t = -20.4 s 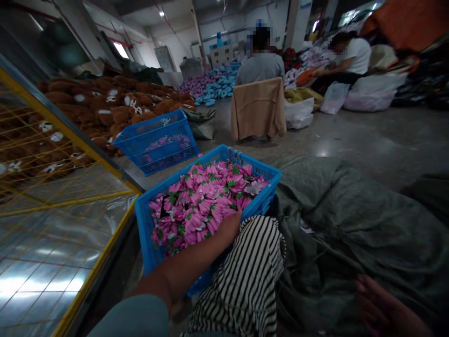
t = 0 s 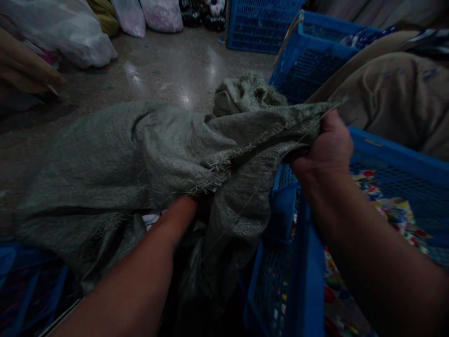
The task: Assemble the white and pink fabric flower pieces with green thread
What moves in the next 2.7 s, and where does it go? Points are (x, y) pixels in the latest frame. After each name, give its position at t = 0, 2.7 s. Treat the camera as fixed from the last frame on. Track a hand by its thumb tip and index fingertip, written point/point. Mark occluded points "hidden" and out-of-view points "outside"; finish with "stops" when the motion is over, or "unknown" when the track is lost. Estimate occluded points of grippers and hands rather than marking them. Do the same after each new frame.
large green woven sack: (172, 173) (176, 242)
right hand: (327, 105)/(317, 105) (258, 121)/(263, 138)

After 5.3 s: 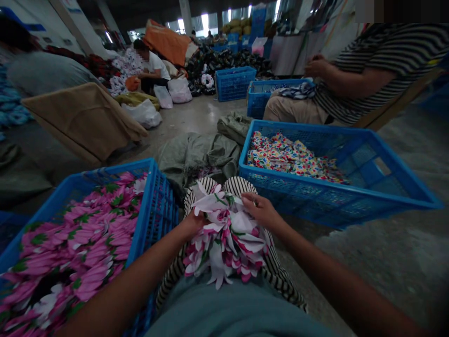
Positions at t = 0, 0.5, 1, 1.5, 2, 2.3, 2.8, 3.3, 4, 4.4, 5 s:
bunch of white and pink fabric pieces: (224, 236) (221, 239) (228, 235) (236, 235) (235, 229) (235, 221) (227, 223) stops
single white and pink fabric flower piece: hidden hidden (221, 181) (235, 173) (230, 176) (229, 174) (219, 171) (228, 174) (225, 168) (219, 162) (218, 161)
small thread snips: hidden hidden (231, 172) (249, 167) (242, 168) (242, 165) (242, 165) (243, 166) hidden hidden hidden
right hand: (243, 199)/(239, 198) (229, 207)/(224, 207) (225, 177)/(227, 176) (240, 172)/(242, 172) (236, 173)/(237, 172) (235, 169)/(236, 168) (228, 154)/(227, 159) (233, 166)/(234, 169) (228, 162)/(228, 164) (221, 165)/(221, 159) (231, 154)/(231, 157)

